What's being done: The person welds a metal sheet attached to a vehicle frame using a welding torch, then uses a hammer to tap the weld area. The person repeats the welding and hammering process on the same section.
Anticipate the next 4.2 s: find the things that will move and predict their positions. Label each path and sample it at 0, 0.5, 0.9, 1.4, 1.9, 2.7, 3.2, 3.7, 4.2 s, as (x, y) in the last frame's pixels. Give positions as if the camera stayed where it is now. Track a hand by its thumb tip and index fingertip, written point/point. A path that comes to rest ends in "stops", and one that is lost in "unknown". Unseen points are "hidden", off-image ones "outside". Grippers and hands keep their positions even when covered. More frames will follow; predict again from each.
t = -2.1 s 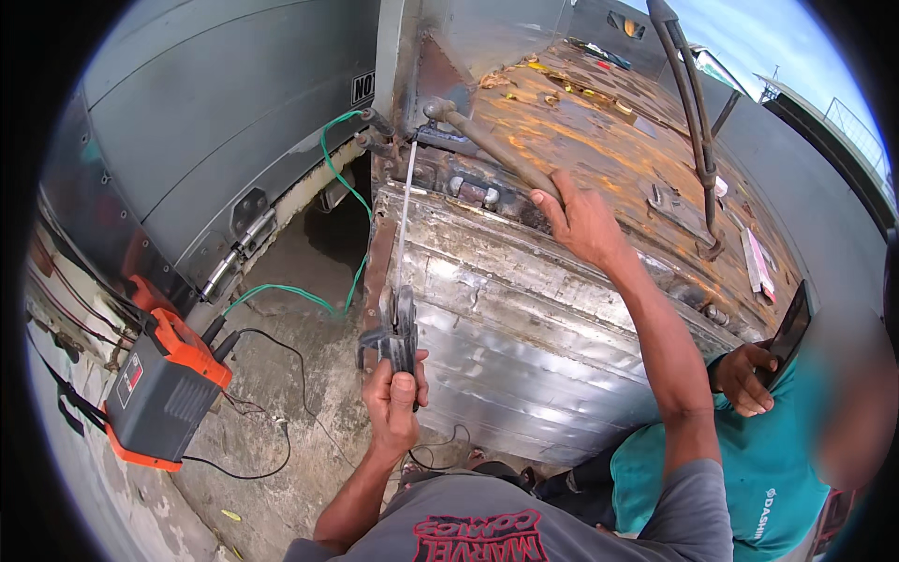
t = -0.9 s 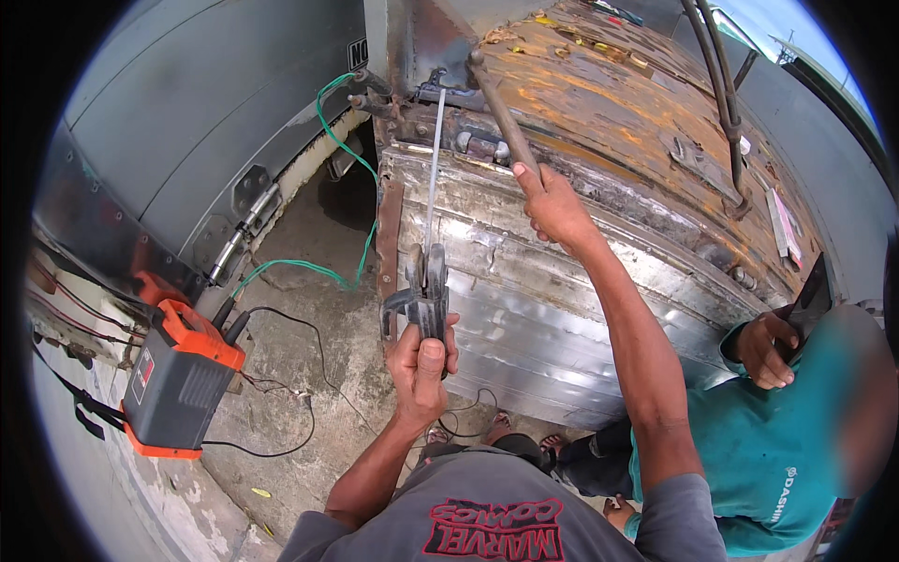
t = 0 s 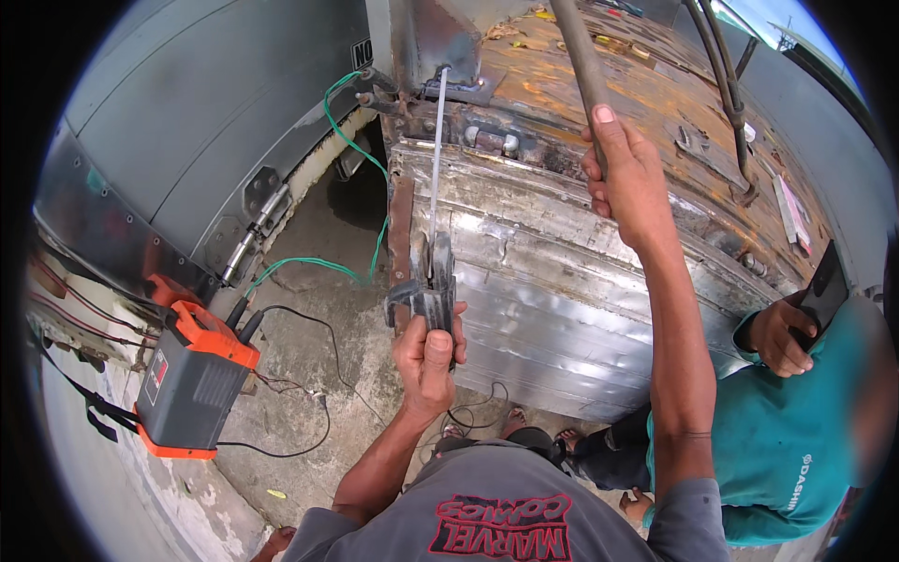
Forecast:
ball-peen hammer: (580, 56) (530, 109) (834, 90) (758, 24) (582, 27) (610, 83) (490, 166) (519, 108) (471, 144)
welding electrode holder with rod: (435, 292) (437, 296) (445, 292) (439, 288) (450, 298) (449, 305) (407, 337) (425, 331) (435, 338)
left hand: (436, 334)/(459, 305) (438, 328)/(461, 301) (443, 330)/(469, 313) (441, 331)/(464, 306) (453, 342)/(474, 317) (452, 341)/(474, 325) (420, 375)/(437, 329) (445, 369)/(454, 319) (464, 378)/(466, 322)
right hand: (596, 104)/(583, 144) (539, 152)/(532, 191) (794, 88)/(719, 58) (738, 68)/(673, 76) (588, 78)/(568, 122) (615, 134)/(594, 173) (544, 184)/(567, 156) (566, 142)/(594, 133) (520, 160)/(547, 141)

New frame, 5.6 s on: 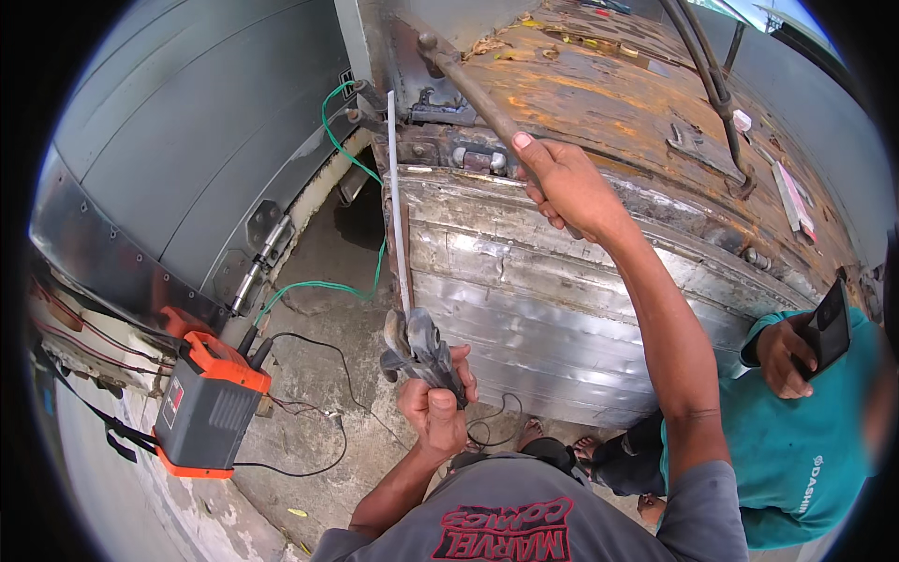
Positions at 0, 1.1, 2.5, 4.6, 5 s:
ball-peen hammer: (486, 110) (509, 103) (501, 119) (510, 128) (497, 123)
welding electrode holder with rod: (427, 355) (451, 346) (466, 332) (425, 328) (406, 332)
left hand: (438, 403)/(457, 346) (469, 387)/(477, 342) (487, 369)/(488, 328) (433, 374)/(448, 325) (421, 375)/(433, 329)
right hand: (518, 132)/(527, 183) (525, 137)/(528, 173) (523, 137)/(523, 174) (507, 129)/(485, 151) (495, 133)/(472, 154)

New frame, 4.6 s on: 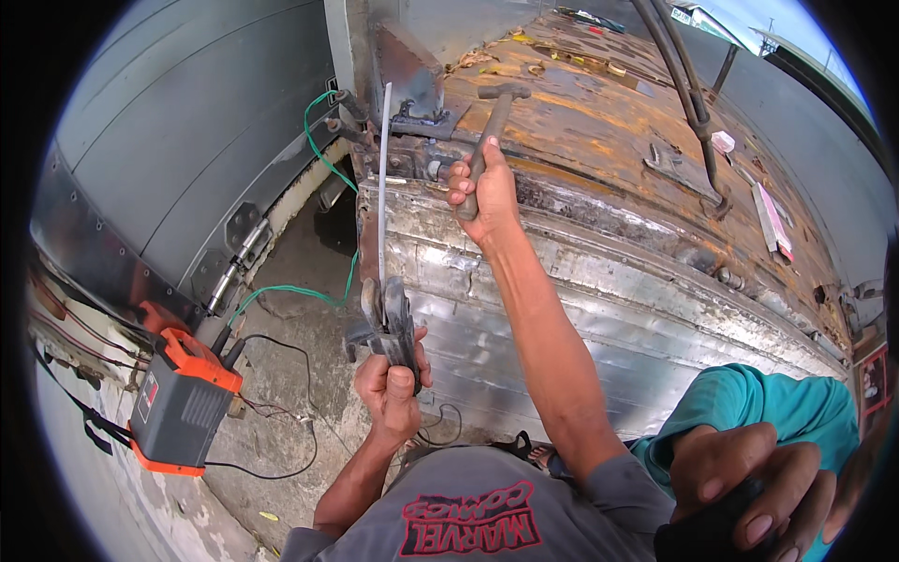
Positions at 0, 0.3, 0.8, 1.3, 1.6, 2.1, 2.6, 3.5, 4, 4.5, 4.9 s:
ball-peen hammer: (489, 140) (477, 134) (470, 137) (477, 141) (478, 140) (481, 138) (480, 136) (479, 137) (497, 148) (465, 168) (491, 140)
welding electrode holder with rod: (391, 332) (373, 335) (382, 343) (393, 352) (396, 359) (417, 373) (410, 358) (392, 374) (386, 379) (405, 382) (413, 391)
left hand: (395, 376)/(414, 330) (384, 377)/(400, 333) (391, 386)/(407, 339) (406, 389)/(423, 348) (411, 397)/(425, 353) (433, 412)/(436, 363) (421, 393)/(432, 362) (407, 412)/(415, 382) (403, 412)/(409, 381) (420, 416)/(420, 379) (428, 420)/(433, 404)
right hand: (486, 141)/(462, 162) (474, 144)/(450, 164) (476, 134)/(455, 152) (470, 142)/(445, 161) (476, 139)/(452, 157) (486, 132)/(464, 151) (486, 131)/(470, 152) (484, 129)/(467, 144) (496, 152)/(476, 174) (467, 172)/(449, 198) (490, 132)/(478, 153)

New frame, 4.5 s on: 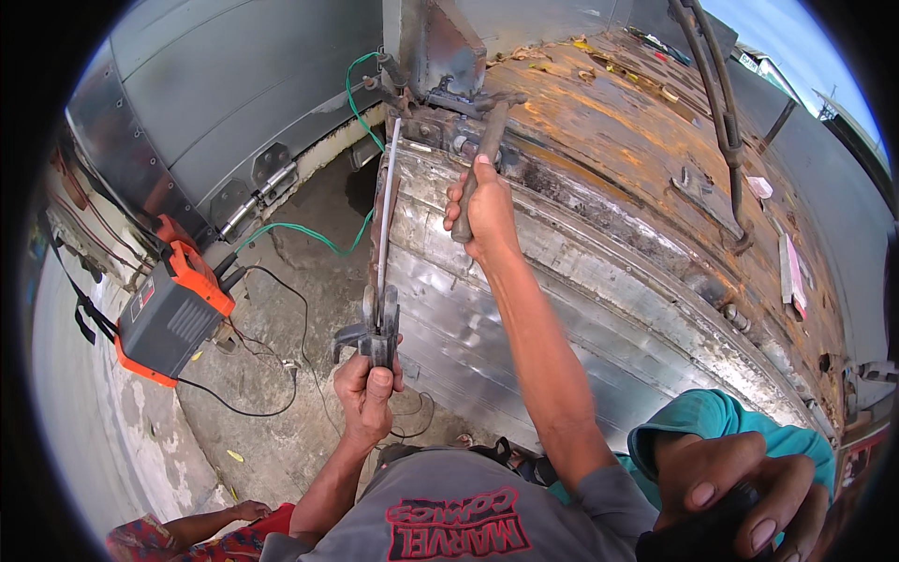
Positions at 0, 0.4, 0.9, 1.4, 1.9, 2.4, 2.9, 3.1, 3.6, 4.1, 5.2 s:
ball-peen hammer: (486, 152) (519, 132) (601, 144) (608, 156) stops
welding electrode holder with rod: (378, 339) (383, 350) (414, 320) (506, 227) (552, 173) (547, 153) (531, 155) (532, 156) (529, 156) (528, 157) hidden
left hand: (381, 372)/(396, 342) (388, 379)/(402, 370) (412, 352)/(413, 365) (503, 272)/(505, 269) (540, 224)/(541, 232) (527, 198)/(513, 182) (509, 197)/(482, 190) (519, 201)/(481, 195) (517, 202)/(481, 196) (515, 201)/(481, 195) (508, 201)/(482, 195)
right hand: (486, 155)/(464, 177) (518, 123)/(504, 141) (607, 164)/(616, 152) (526, 262)/(514, 239) (536, 196)/(566, 172) (514, 163)/(561, 140) (503, 168)/(551, 145) stops

